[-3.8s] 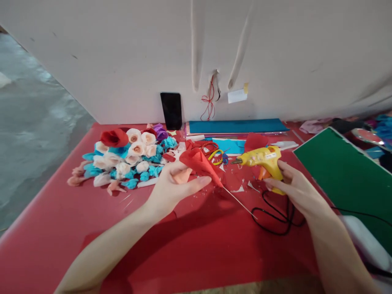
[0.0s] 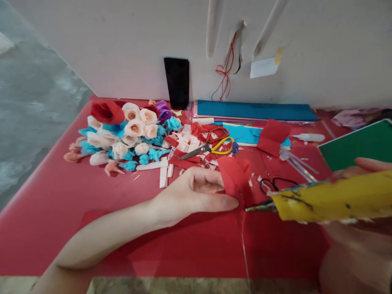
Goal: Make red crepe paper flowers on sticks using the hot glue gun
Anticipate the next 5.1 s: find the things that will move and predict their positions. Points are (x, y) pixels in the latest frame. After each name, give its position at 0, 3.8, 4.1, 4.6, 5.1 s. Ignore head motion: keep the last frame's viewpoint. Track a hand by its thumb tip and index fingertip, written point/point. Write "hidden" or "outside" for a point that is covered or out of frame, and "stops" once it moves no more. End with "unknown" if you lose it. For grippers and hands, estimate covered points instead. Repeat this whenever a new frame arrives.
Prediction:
red crepe paper flower on a stick: (235, 177) (221, 161) (218, 159) (219, 163) (226, 178)
yellow hot glue gun: hidden (282, 155) (268, 166) (263, 167) (293, 171)
left hand: (247, 204)/(247, 195) (225, 176)/(228, 178) (225, 178)/(231, 177) (229, 183)/(234, 184) (237, 206)/(246, 203)

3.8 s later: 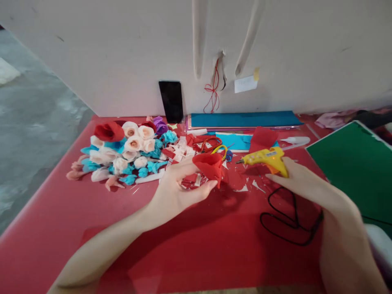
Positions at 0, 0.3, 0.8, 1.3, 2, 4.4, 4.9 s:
red crepe paper flower on a stick: (209, 167) (206, 165) (206, 169) (210, 180) (210, 183) (206, 179) (205, 178)
yellow hot glue gun: (267, 158) (257, 170) (253, 170) (260, 170) stops
left hand: (213, 180)/(216, 181) (213, 181)/(217, 180) (216, 185)/(219, 185) (220, 202)/(226, 198) (223, 203)/(227, 199) (217, 196)/(227, 189) (215, 195)/(223, 185)
right hand: (270, 172)/(271, 166) (258, 182)/(251, 172) (251, 172)/(255, 168) (247, 195)/(237, 195) (247, 195)/(242, 197) (246, 203)/(238, 195) (242, 202)/(232, 191)

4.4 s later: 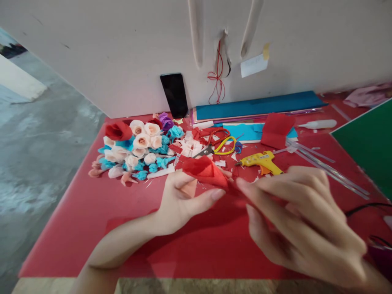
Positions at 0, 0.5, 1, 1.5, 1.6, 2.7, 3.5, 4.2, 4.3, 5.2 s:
red crepe paper flower on a stick: (207, 172) (206, 171) (212, 174) (217, 177) (218, 176) (233, 176) (224, 161) (228, 168) (228, 168) (229, 174)
left hand: (220, 190)/(229, 181) (218, 188)/(225, 177) (221, 196)/(232, 182) (231, 201)/(244, 189) (234, 201)/(245, 190) (234, 198)/(239, 156) (224, 184)/(212, 195) (225, 194)/(211, 203) (225, 194)/(211, 203) (226, 203)/(215, 207)
right hand: (253, 196)/(243, 188) (248, 195)/(235, 184) (253, 198)/(240, 192) (256, 195)/(246, 191) (264, 193)/(251, 193) (236, 192)/(225, 179) (240, 179)/(233, 167) (239, 188)/(237, 188) (239, 189)/(237, 189) (240, 186)/(234, 190)

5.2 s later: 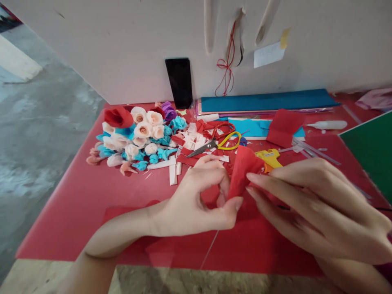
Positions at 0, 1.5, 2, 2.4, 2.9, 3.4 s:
red crepe paper flower on a stick: (244, 169) (244, 172) (247, 175) (248, 176) (239, 152) (230, 140)
left hand: (238, 200)/(226, 204) (236, 201)/(217, 206) (238, 203)/(218, 207) (239, 205)/(219, 208) (237, 179)/(223, 191) (237, 167)/(234, 177)

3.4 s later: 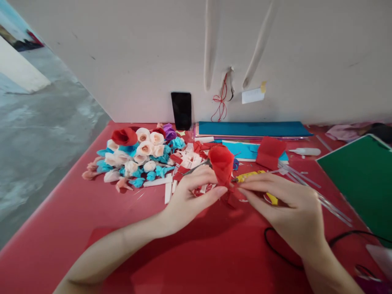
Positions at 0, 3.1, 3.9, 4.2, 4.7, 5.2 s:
red crepe paper flower on a stick: (222, 165) (238, 212) (218, 205) stops
right hand: (246, 187)/(244, 192) (232, 194)/(224, 192) (230, 199)/(224, 197) (231, 198)/(226, 198) stops

